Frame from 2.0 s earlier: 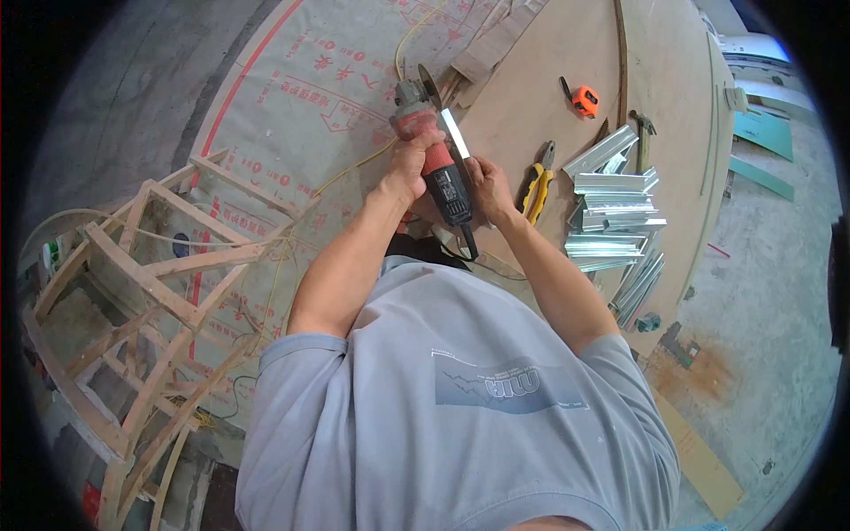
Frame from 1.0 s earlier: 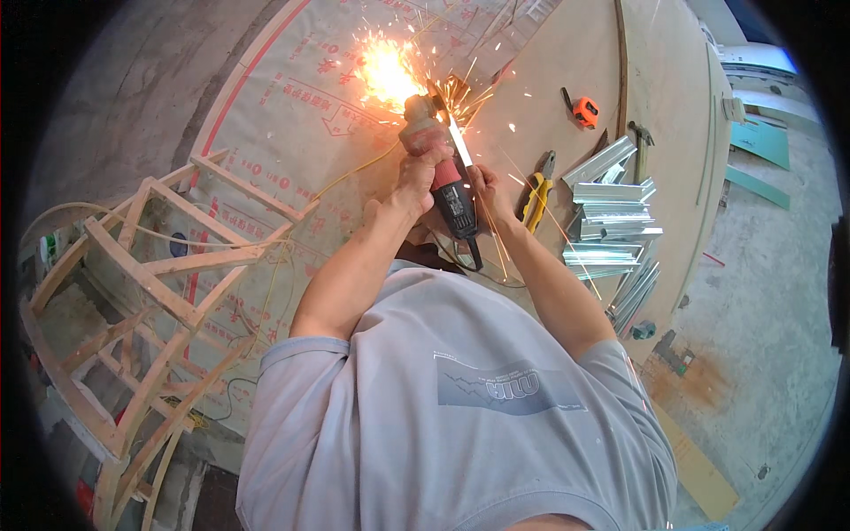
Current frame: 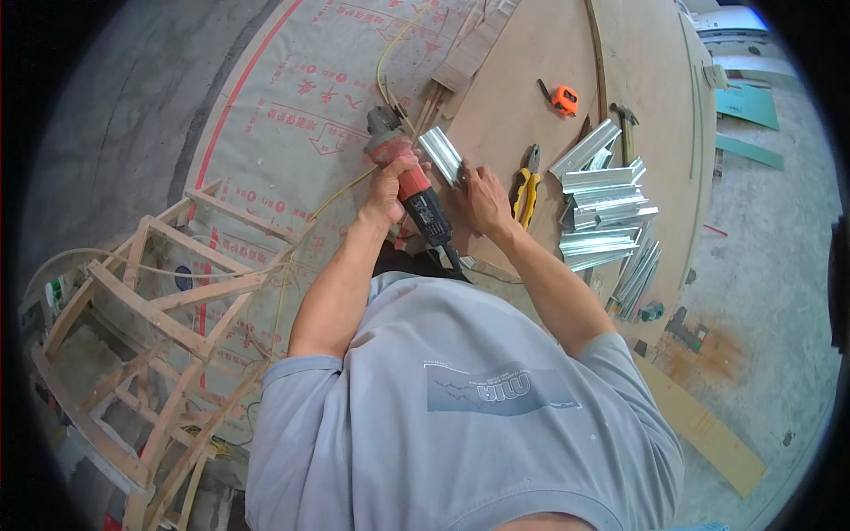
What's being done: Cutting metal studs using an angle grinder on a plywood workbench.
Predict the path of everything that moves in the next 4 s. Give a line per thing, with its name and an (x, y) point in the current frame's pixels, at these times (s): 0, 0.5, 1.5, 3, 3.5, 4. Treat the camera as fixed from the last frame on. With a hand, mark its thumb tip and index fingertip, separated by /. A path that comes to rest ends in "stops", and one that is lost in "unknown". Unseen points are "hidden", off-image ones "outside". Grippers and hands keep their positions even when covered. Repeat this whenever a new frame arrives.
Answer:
short galvanized metal stud: (449, 165) (446, 186) (447, 185) (480, 183) (642, 265) (641, 262)
left hand: (414, 160)/(410, 147) (415, 162)/(415, 156) (419, 159)/(420, 156) (410, 165)/(418, 156) (423, 158)/(427, 154) (425, 158)/(430, 157)
right hand: (456, 192)/(466, 160) (451, 204)/(451, 173) (450, 203)/(450, 173) (480, 201)/(486, 173) (634, 262)/(644, 268) (629, 211)/(638, 223)

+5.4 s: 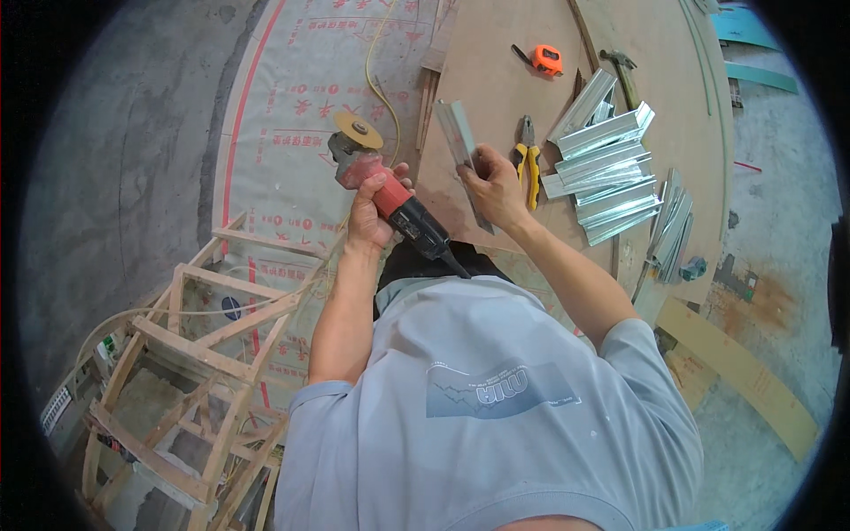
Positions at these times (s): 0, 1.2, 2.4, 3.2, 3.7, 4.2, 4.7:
red and black angle grinder: (388, 194) (407, 173) (421, 164) (426, 168) (407, 169) stops
short galvanized metal stud: (465, 162) (454, 161) (455, 153) (455, 156) (459, 146) (449, 177) (448, 179)
left hand: (382, 177)/(391, 172) (411, 150)/(415, 153) (423, 144)/(421, 141) (428, 150)/(423, 145) (406, 148)/(410, 143) (406, 158)/(412, 151) (407, 158)/(412, 152)
right hand: (460, 168)/(465, 163) (447, 155)/(446, 158) (451, 153)/(448, 161) (447, 152)/(438, 160) (463, 163)/(465, 132) (449, 188)/(442, 157) (447, 188)/(443, 165)

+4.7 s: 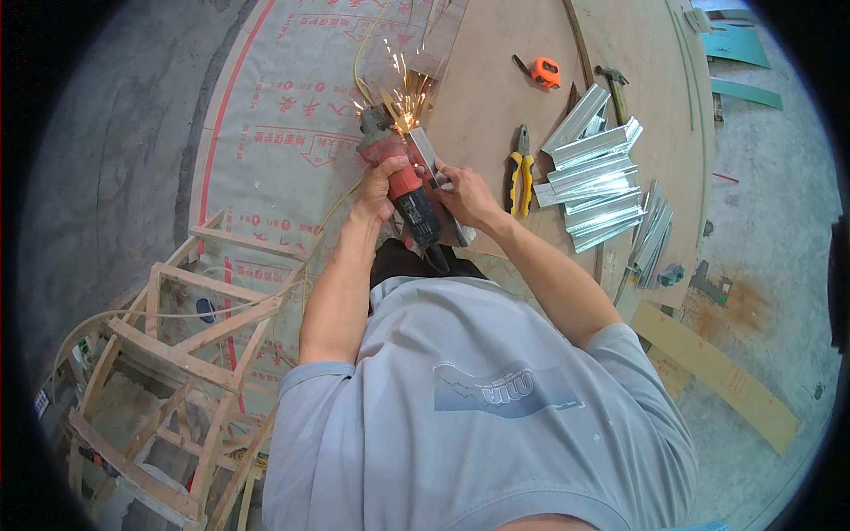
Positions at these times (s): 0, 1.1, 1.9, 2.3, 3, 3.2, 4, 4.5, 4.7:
red and black angle grinder: (401, 178) (407, 184) (371, 190) (385, 184) (401, 180) (402, 178) (364, 166) (412, 160) (411, 163)
short galvanized metal stud: (440, 183) (440, 183) (477, 138) (447, 157) (446, 158) (446, 157) (487, 157) (528, 185) (564, 195)
left hand: (405, 161)/(408, 155) (410, 168)/(414, 161) (365, 170)/(366, 157) (383, 164)/(385, 159) (404, 158)/(406, 159) (405, 156)/(405, 155) (371, 139)/(377, 140) (423, 137)/(424, 139) (422, 139)/(424, 143)
right hand: (441, 192)/(437, 169) (436, 187)/(433, 172) (490, 151)/(488, 141) (449, 168)/(456, 164) (450, 160)/(450, 162) (449, 160)/(448, 162) (495, 182)/(490, 172) (530, 196)/(522, 187) (573, 202)/(562, 198)

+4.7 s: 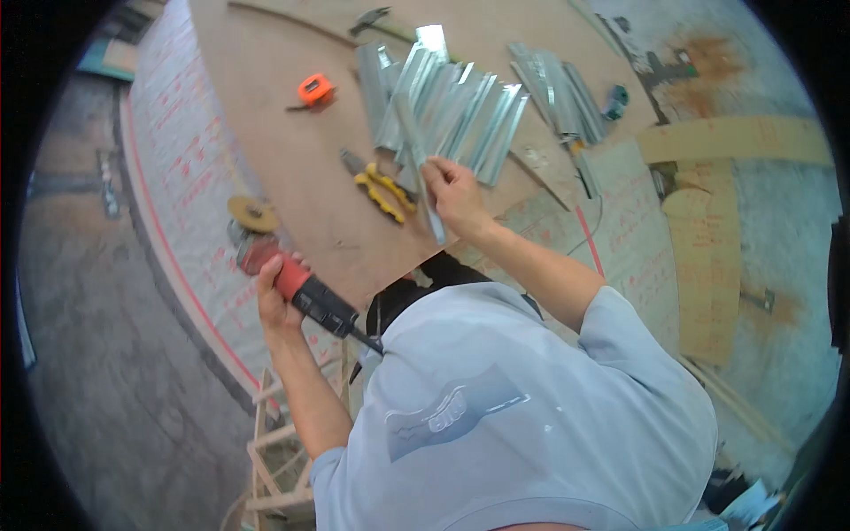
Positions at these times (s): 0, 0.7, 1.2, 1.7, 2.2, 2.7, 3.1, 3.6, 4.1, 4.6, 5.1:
red and black angle grinder: (290, 276) (287, 296) (290, 292) (290, 297) (297, 292) (301, 295) (293, 296) (307, 273) (296, 278) (308, 261) (307, 261)
short galvanized metal stud: (502, 137) (500, 138) (498, 137) (479, 128) (332, 229) (343, 208) (324, 206) (321, 233) stops
left hand: (277, 258)/(287, 251) (272, 283)/(282, 275) (274, 277)/(286, 271) (271, 283)/(282, 277) (282, 277)/(292, 271) (283, 285)/(297, 279) (272, 287)/(285, 277) (288, 263)/(299, 257) (278, 266)/(284, 260) (291, 254)/(292, 248) (291, 254)/(288, 250)
right hand: (429, 164)/(422, 168) (501, 117)/(509, 111) (488, 128)/(494, 127) (481, 128)/(478, 120) (331, 226)/(326, 221) (346, 201)/(339, 194) (337, 213)/(333, 209) (326, 233)/(330, 232) stops

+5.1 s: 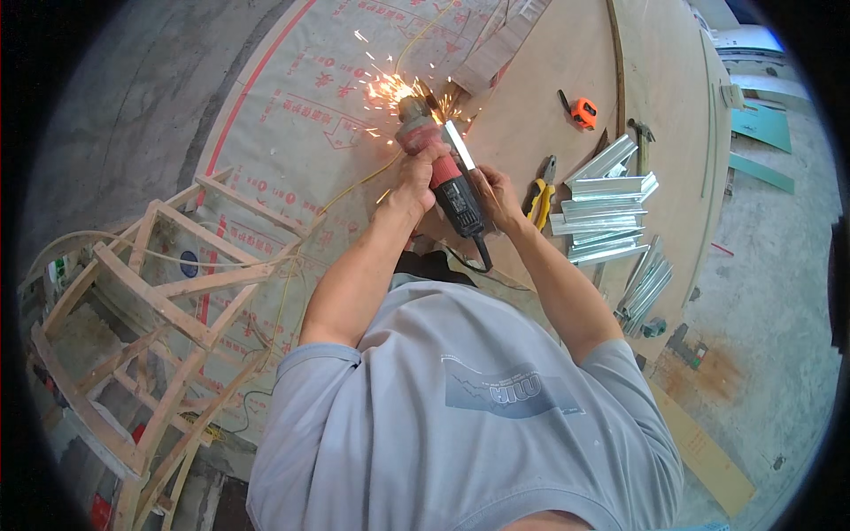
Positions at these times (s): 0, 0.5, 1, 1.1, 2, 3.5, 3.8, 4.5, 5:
red and black angle grinder: (441, 166) (447, 174) (450, 176) (446, 176) (430, 179) (434, 186) (432, 186) (431, 186) (404, 191)
short galvanized metal stud: (471, 166) (471, 169) (475, 167) (472, 167) (465, 186) (465, 186) (504, 183) (647, 279) (647, 279)
left hand: (445, 148)/(439, 142) (450, 155)/(443, 148) (452, 156)/(446, 150) (451, 156)/(447, 150) (436, 160)/(438, 156) (439, 170)/(440, 163) (433, 165)/(441, 159) (435, 166)/(442, 162) (405, 174)/(414, 167)
right hand: (473, 171)/(467, 174) (471, 171)/(464, 175) (474, 171)/(469, 171) (475, 173)/(473, 166) (468, 201)/(466, 171) (468, 198)/(467, 169) (504, 199)/(517, 172) (628, 224)/(642, 221) (572, 168)/(574, 156)

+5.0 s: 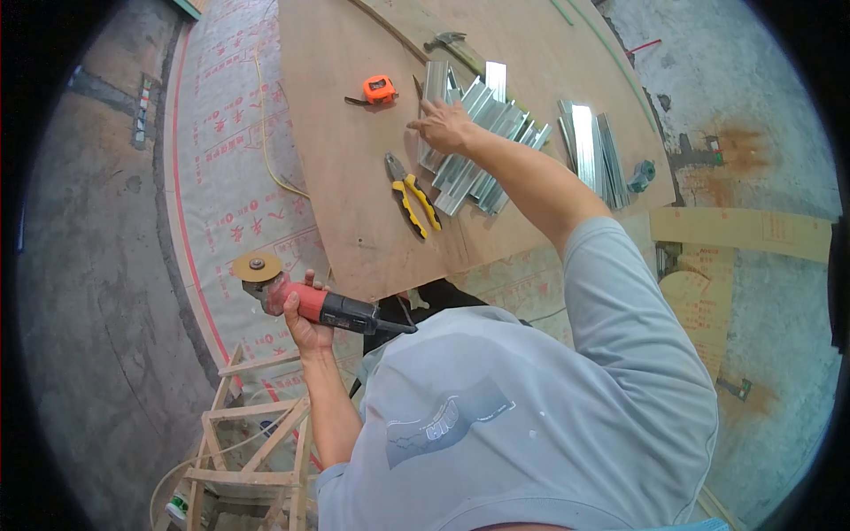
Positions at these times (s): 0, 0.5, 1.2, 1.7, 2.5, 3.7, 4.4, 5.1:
red and black angle grinder: (308, 301) (308, 300) (317, 283) (321, 271) (315, 267) (320, 271) (315, 268) (321, 256)
short galvanized metal stud: (433, 106) (478, 98) (351, 225) stops
left hand: (294, 294)/(302, 276) (294, 294)/(301, 279) (301, 273)/(310, 264) (306, 256)/(314, 253) (303, 250)/(308, 248) (304, 258)/(314, 254) (302, 251)/(307, 246) (306, 244)/(301, 239)
right hand: (421, 138)/(416, 125) (477, 114)/(477, 106) (364, 238)/(363, 229) (354, 232)/(356, 229) stops

